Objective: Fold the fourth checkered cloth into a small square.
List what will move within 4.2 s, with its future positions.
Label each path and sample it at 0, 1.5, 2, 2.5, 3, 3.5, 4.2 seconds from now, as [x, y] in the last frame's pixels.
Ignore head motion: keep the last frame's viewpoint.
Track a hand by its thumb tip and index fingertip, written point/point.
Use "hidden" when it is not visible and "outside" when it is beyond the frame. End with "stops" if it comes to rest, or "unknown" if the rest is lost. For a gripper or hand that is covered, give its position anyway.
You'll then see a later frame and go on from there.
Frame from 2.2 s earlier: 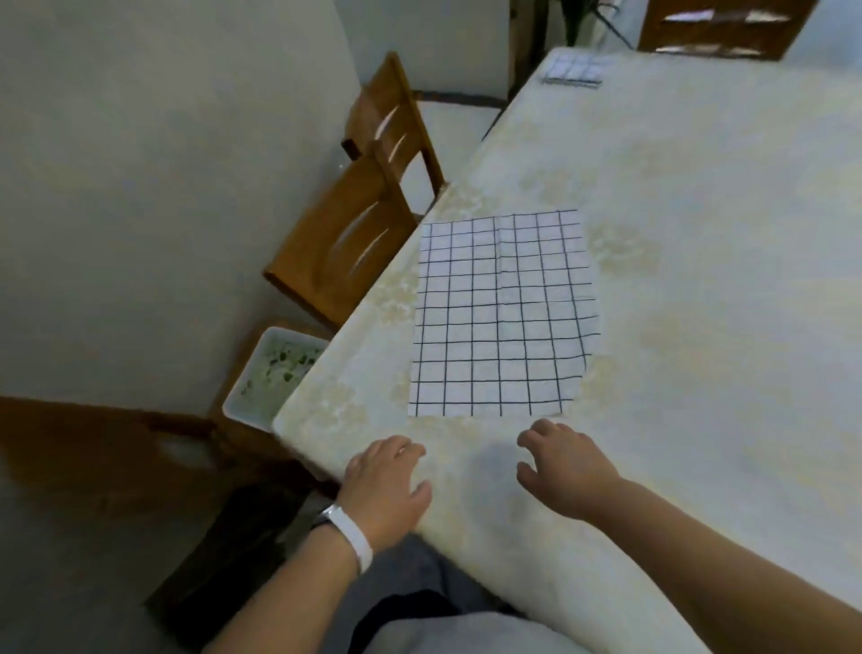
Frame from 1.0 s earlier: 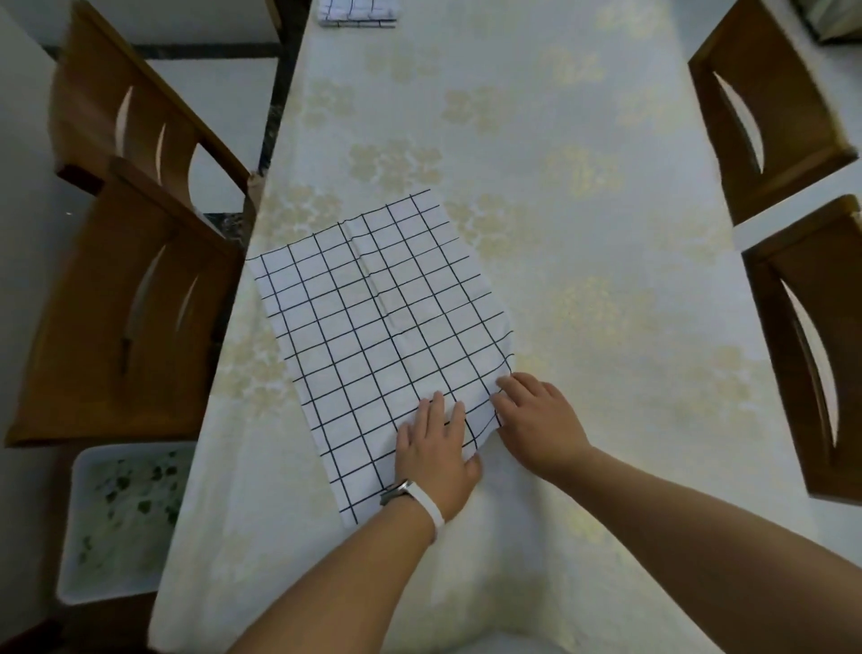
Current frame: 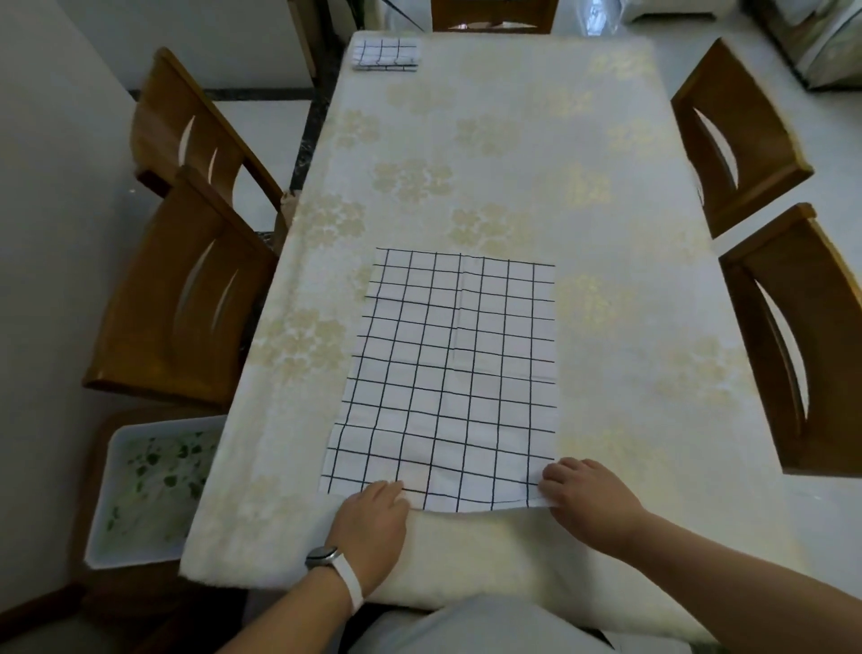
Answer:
white checkered cloth: [451, 373] [503, 360] [499, 342] [496, 349] [498, 339] stops
left hand: [390, 531]/[396, 530] [415, 329]/[420, 338] [430, 272]/[424, 283] [430, 274]/[423, 283] [460, 335]/[457, 329] [447, 405]/[446, 373] [422, 423]/[411, 374]
right hand: [559, 516]/[558, 512] [628, 391]/[623, 395] [606, 316]/[608, 328] [589, 315]/[597, 321] [580, 331]/[589, 319] [552, 419]/[557, 416] [562, 429]/[557, 420]

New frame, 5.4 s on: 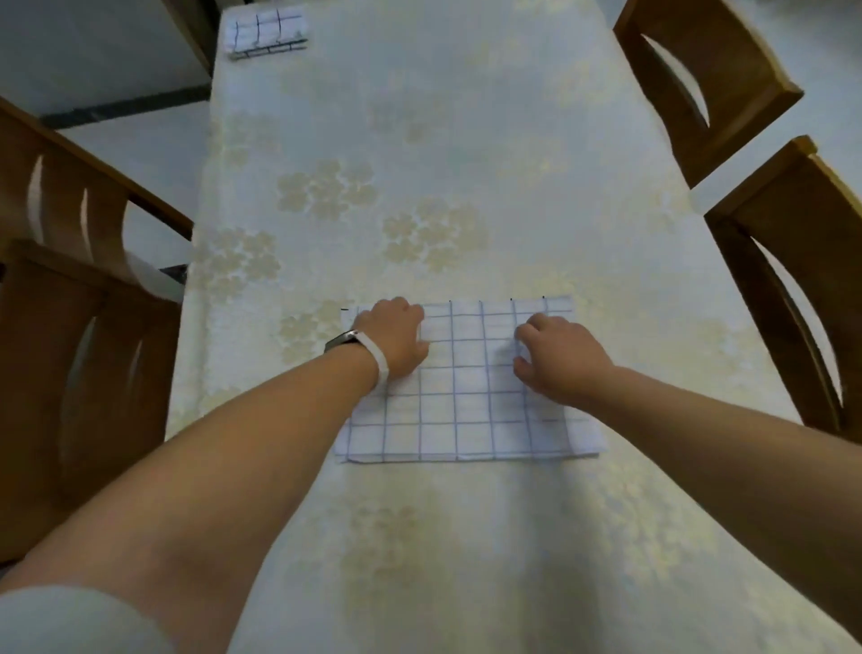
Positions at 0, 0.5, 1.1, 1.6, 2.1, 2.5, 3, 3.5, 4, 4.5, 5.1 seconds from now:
white checkered cloth: [466, 379] [466, 379] [466, 387] [461, 431] [463, 433] [465, 432] [463, 431] [474, 430] [517, 452] [525, 446] [511, 443]
left hand: [428, 340]/[418, 315] [445, 339]/[427, 305] [430, 336]/[417, 337] [377, 437]/[380, 441] [347, 490]/[371, 478] [428, 470]/[428, 431] [450, 454]/[447, 394] [471, 454]/[461, 395] [584, 394]/[593, 373] [598, 398]/[601, 398] [610, 364]/[615, 372]
right hand: [516, 355]/[522, 337] [492, 342]/[495, 293] [506, 325]/[498, 323] [565, 443]/[554, 433] [560, 483]/[546, 467] [517, 466]/[514, 440] [489, 447]/[486, 409] [514, 423]/[519, 383] [596, 447]/[602, 412] [601, 458]/[607, 429] [636, 431]/[640, 441]

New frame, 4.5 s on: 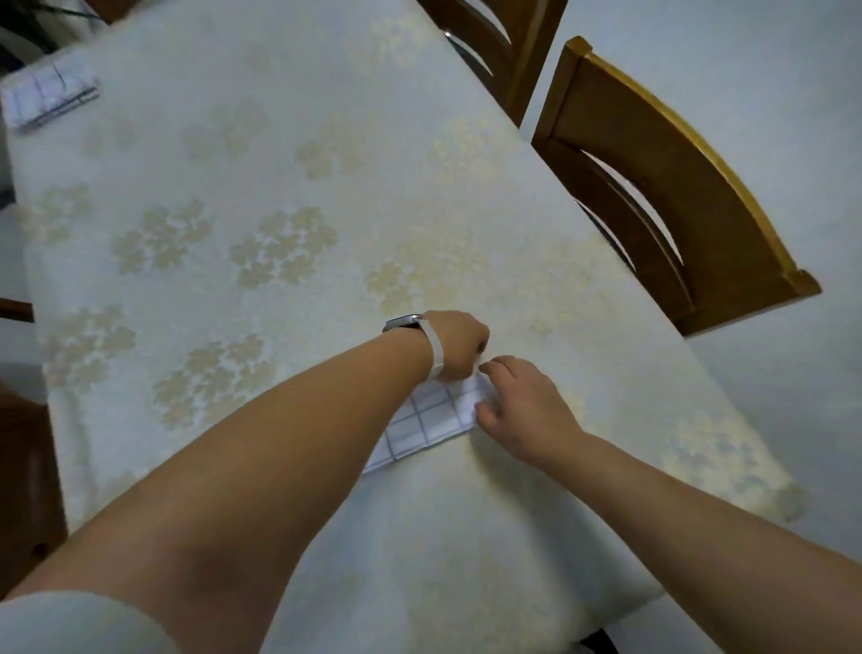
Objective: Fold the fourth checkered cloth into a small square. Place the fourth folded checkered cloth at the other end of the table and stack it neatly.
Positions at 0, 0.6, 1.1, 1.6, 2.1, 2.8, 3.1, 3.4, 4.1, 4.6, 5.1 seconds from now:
white checkered cloth: [415, 422] [374, 431] [344, 453] [364, 423] [372, 422] [370, 443] [364, 460] [367, 483] [364, 607] outside outside
left hand: [467, 352]/[474, 350] [437, 322]/[447, 328] [330, 367]/[336, 372] [278, 445]/[290, 442] [296, 459]/[300, 458] [347, 425]/[329, 411] [342, 438]/[324, 440] [323, 478]/[312, 492] [297, 593]/[307, 559] outside/[430, 634] outside
right hand: [483, 408]/[486, 377] [481, 376]/[486, 384] [388, 443]/[394, 441] [353, 492]/[352, 491] [359, 509]/[358, 501] [388, 408]/[405, 371] [391, 415]/[399, 411] [398, 433]/[404, 433] [437, 579]/[429, 571] outside outside

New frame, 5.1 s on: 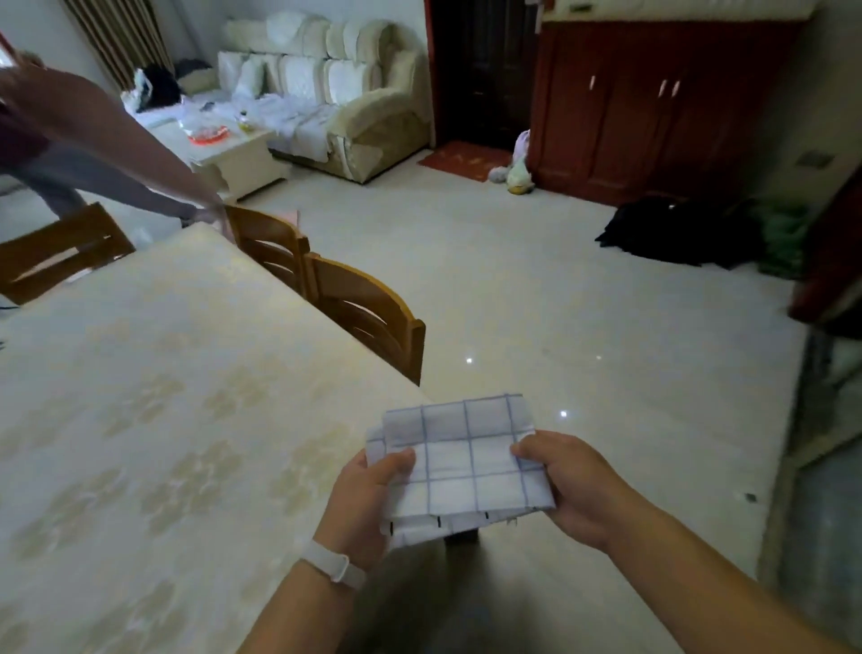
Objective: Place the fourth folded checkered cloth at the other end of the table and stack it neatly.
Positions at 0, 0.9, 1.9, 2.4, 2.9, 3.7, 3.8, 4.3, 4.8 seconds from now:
white checkered cloth: [461, 467] [591, 327] [580, 252] [587, 207] [523, 190] [409, 152] [398, 153] [350, 134] [323, 134]
left hand: [414, 459]/[417, 445] [557, 310]/[562, 310] [553, 243]/[554, 246] [563, 201]/[565, 202] [500, 187]/[501, 189] [391, 156]/[392, 157] [380, 158]/[381, 159] [334, 137]/[332, 141] [308, 137]/[308, 142]
right hand: [509, 451]/[494, 443] [633, 331]/[623, 321] [612, 251]/[602, 244] [615, 207]/[606, 202] [547, 185]/[539, 184] [428, 146]/[423, 144] [416, 146]/[412, 143] [364, 126]/[359, 125] [335, 126]/[331, 128]

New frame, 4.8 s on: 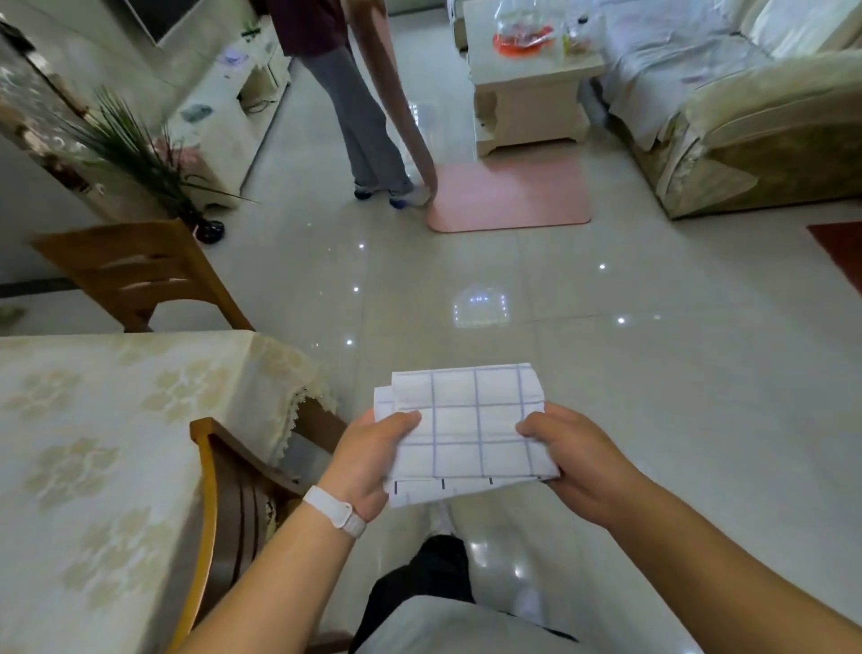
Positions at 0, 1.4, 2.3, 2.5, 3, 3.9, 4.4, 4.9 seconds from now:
white checkered cloth: [465, 430] [325, 187] [278, 131] [249, 131] [179, 127] [103, 130] [54, 163] outside
left hand: [414, 421]/[420, 410] [298, 189]/[300, 187] [255, 134]/[256, 136] [228, 136]/[228, 136] [155, 130]/[157, 132] [86, 133]/[86, 142] [37, 172]/[38, 176] outside
right hand: [517, 429]/[503, 420] [345, 174]/[337, 168] [292, 114]/[287, 117] [262, 113]/[257, 116] [187, 110]/[184, 114] [107, 112]/[103, 120] [54, 144]/[50, 151] outside

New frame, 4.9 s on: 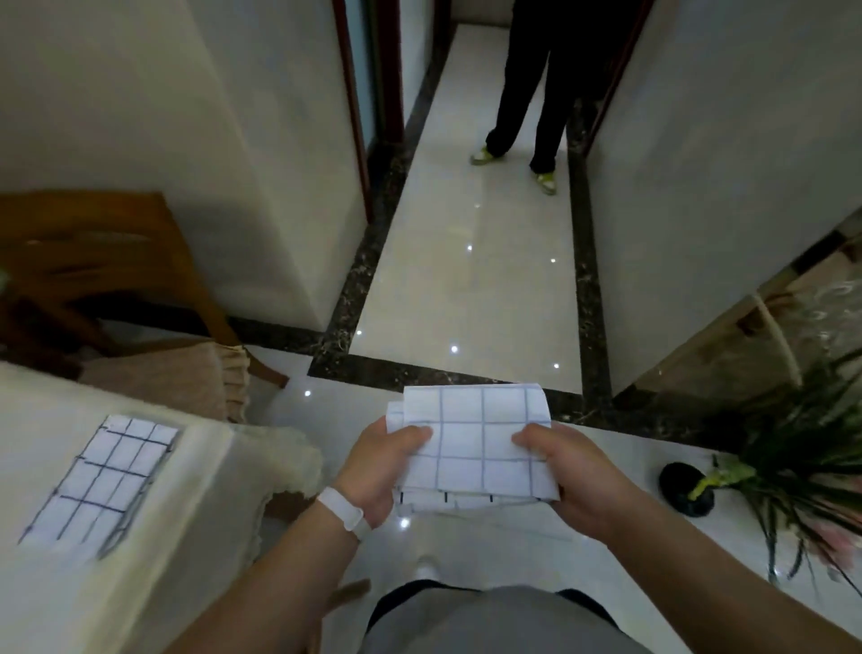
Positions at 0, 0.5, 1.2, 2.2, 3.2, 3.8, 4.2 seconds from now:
white checkered cloth: [473, 444] [371, 389] [272, 363] [110, 478] stops
left hand: [432, 434]/[435, 421] [335, 385]/[333, 385] [237, 381]/[235, 378] [60, 517]/[53, 513] [18, 549]/outside outside [131, 427]/[102, 441]
right hand: [516, 438]/[500, 424] [411, 359]/[395, 356] [303, 316]/[289, 322] [136, 424]/[125, 436] [115, 413]/[127, 414] [30, 389]/[22, 390] [137, 343]/[134, 348]

